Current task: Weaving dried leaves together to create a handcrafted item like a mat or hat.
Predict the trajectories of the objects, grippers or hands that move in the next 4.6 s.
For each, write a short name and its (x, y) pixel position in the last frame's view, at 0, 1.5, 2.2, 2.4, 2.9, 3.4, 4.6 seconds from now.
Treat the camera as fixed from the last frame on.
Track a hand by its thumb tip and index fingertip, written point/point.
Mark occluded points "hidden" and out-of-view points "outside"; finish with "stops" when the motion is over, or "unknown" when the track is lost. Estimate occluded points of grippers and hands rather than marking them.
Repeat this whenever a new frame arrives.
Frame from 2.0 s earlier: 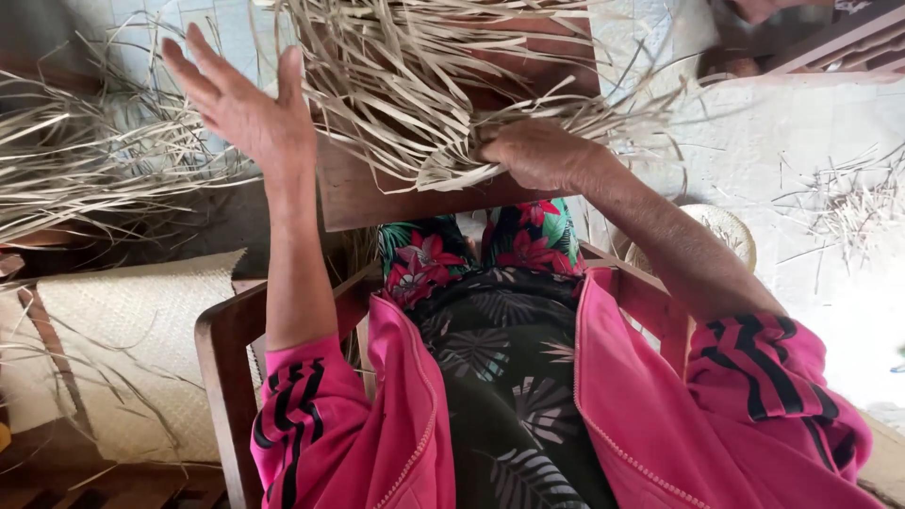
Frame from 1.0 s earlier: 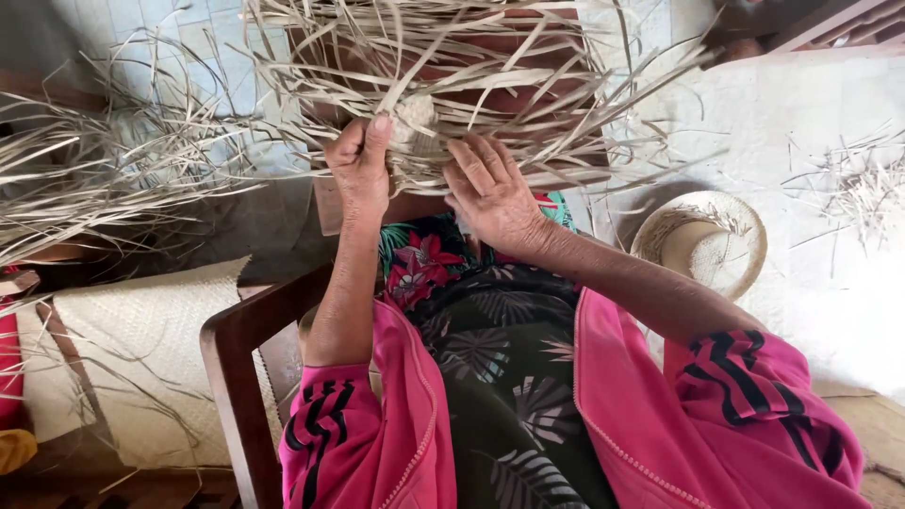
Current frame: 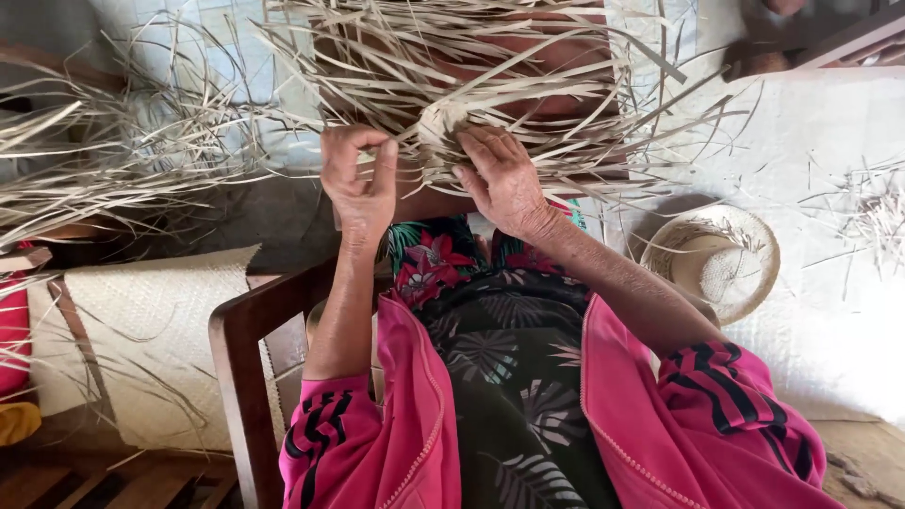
left hand: (393, 140)/(388, 140) (437, 155)/(435, 146) (435, 152)/(439, 144) (436, 149)/(441, 147) (445, 148)/(444, 151) (438, 146)/(435, 155) (446, 140)/(432, 134)
right hand: (453, 168)/(456, 135) (464, 157)/(464, 154) (453, 163)/(457, 158) (456, 161)/(453, 157) (441, 141)/(443, 142) (462, 64)/(421, 20) (444, 140)/(431, 138)

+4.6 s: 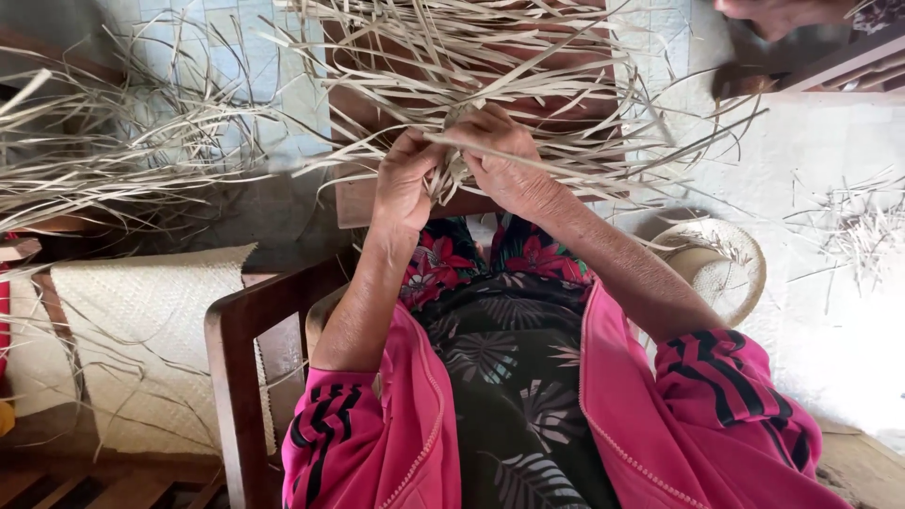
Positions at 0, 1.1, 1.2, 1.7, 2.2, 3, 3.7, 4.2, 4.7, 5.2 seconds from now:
left hand: (459, 139)/(445, 132) (445, 136)/(436, 147) (446, 141)/(422, 160) (448, 138)/(446, 137) (458, 192)/(458, 189) (446, 141)/(443, 136) (447, 136)/(451, 141) (451, 136)/(445, 150) (460, 137)/(456, 143) (461, 134)/(468, 134)
right hand: (456, 139)/(445, 136) (436, 141)/(456, 133) (420, 155)/(454, 147) (462, 139)/(485, 143) (472, 139)/(483, 150) (468, 140)/(479, 149) (452, 130)/(453, 120) (453, 127)/(458, 124) (453, 123)/(459, 125) (468, 145)/(471, 147)

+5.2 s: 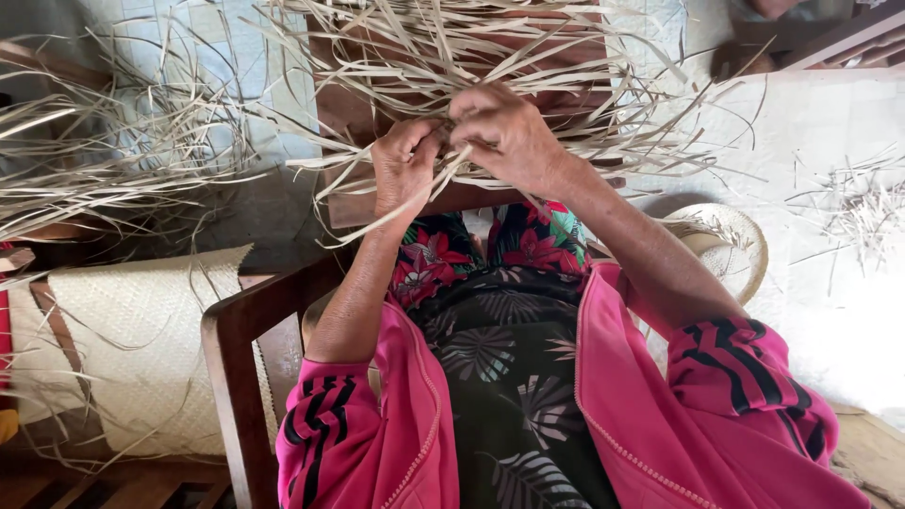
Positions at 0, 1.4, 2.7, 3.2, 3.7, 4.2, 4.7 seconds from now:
left hand: (445, 129)/(452, 129) (444, 132)/(448, 129) (435, 132)/(437, 139) (439, 126)/(429, 131) (441, 134)/(430, 124) (433, 123)/(431, 139) (432, 146)/(428, 138)
right hand: (454, 140)/(456, 143) (466, 143)/(464, 142) (499, 82)/(447, 130) (449, 137)/(421, 114) (444, 135)/(430, 128) (446, 132)/(431, 130) (455, 148)/(446, 142)

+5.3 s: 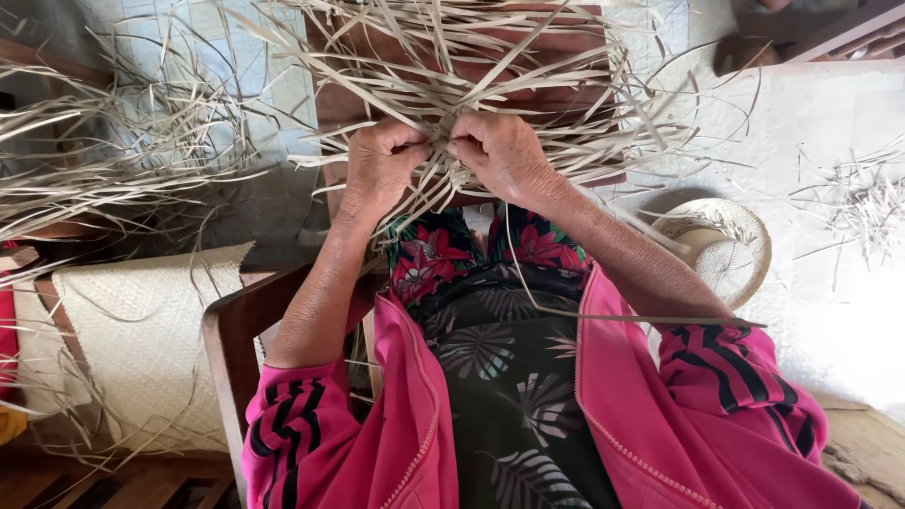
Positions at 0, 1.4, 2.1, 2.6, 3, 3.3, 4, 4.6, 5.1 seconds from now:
partly woven dried-leaf piece with loose strands: (443, 129) (451, 128) (459, 132) (461, 134) (458, 139) (459, 137) (464, 130) (465, 125) (459, 124)
left hand: (438, 149)/(435, 138) (433, 132)/(431, 153) (441, 133)/(438, 144) (439, 134)/(437, 144) (444, 134)/(426, 158) (445, 133)/(427, 160) (446, 130)/(431, 140) (428, 126)/(424, 136) (436, 125)/(430, 134)
right hand: (454, 147)/(455, 144) (450, 147)/(472, 160) (475, 150)/(494, 160) (461, 155)/(474, 158) (454, 116)/(455, 137) (455, 134)/(445, 140) (455, 169)/(475, 161) (460, 161)/(468, 153) (454, 155)/(464, 145)

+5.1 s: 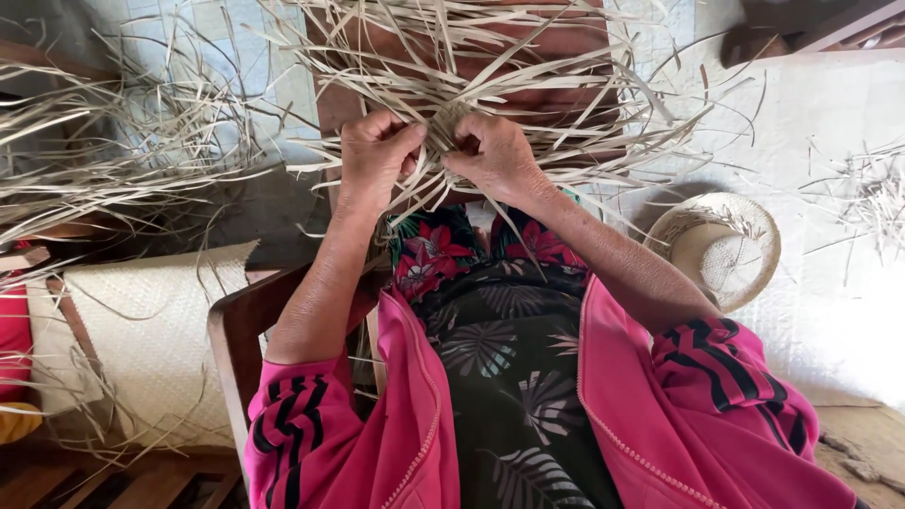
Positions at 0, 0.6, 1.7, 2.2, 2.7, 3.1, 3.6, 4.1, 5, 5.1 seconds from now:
left hand: (425, 128)/(419, 137) (416, 133)/(409, 138) (411, 165)/(416, 151) (427, 155)/(421, 146) (421, 151)/(419, 151) (420, 156)/(412, 152) (422, 150)/(414, 151) (428, 138)/(418, 141) (438, 137)/(421, 140) (427, 134)/(421, 131)
right hand: (446, 157)/(455, 146) (467, 152)/(460, 150) (464, 170)/(453, 166) (464, 166)/(443, 157) (425, 157)/(435, 160) (479, 152)/(475, 157) (453, 169)/(445, 153) (455, 159)/(449, 149) (433, 129)/(423, 128) (433, 129)/(429, 130)

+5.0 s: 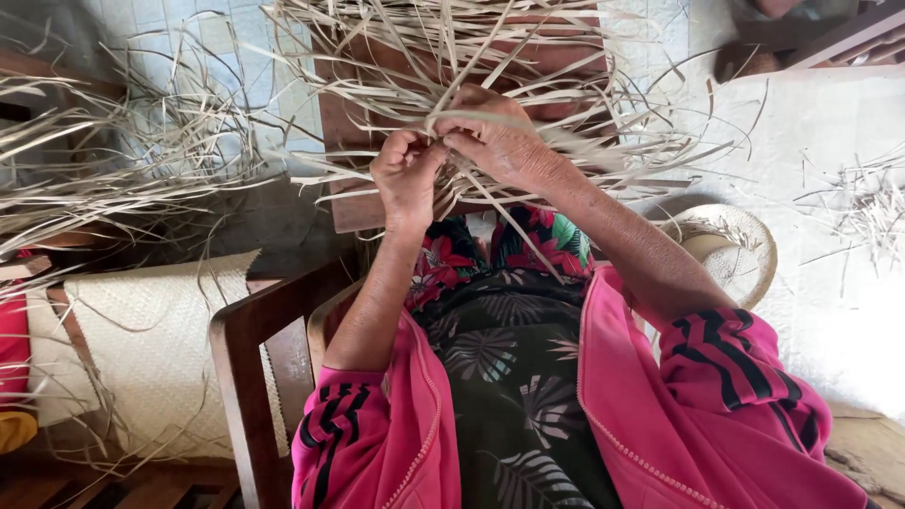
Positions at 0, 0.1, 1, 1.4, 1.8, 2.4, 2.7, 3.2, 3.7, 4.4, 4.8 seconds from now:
left hand: (451, 142)/(434, 145) (439, 139)/(434, 136) (351, 113)/(360, 110) (203, 198)/(151, 164) (440, 149)/(425, 164) (430, 158)/(426, 162) stops
right hand: (446, 135)/(436, 133) (445, 134)/(443, 135) (444, 143)/(441, 142) (455, 132)/(442, 121) (455, 165)/(472, 138) (464, 147)/(462, 144) (458, 139)/(436, 130) (447, 143)/(444, 146) (452, 117)/(447, 115) (470, 155)/(468, 139) (444, 149)/(434, 130)

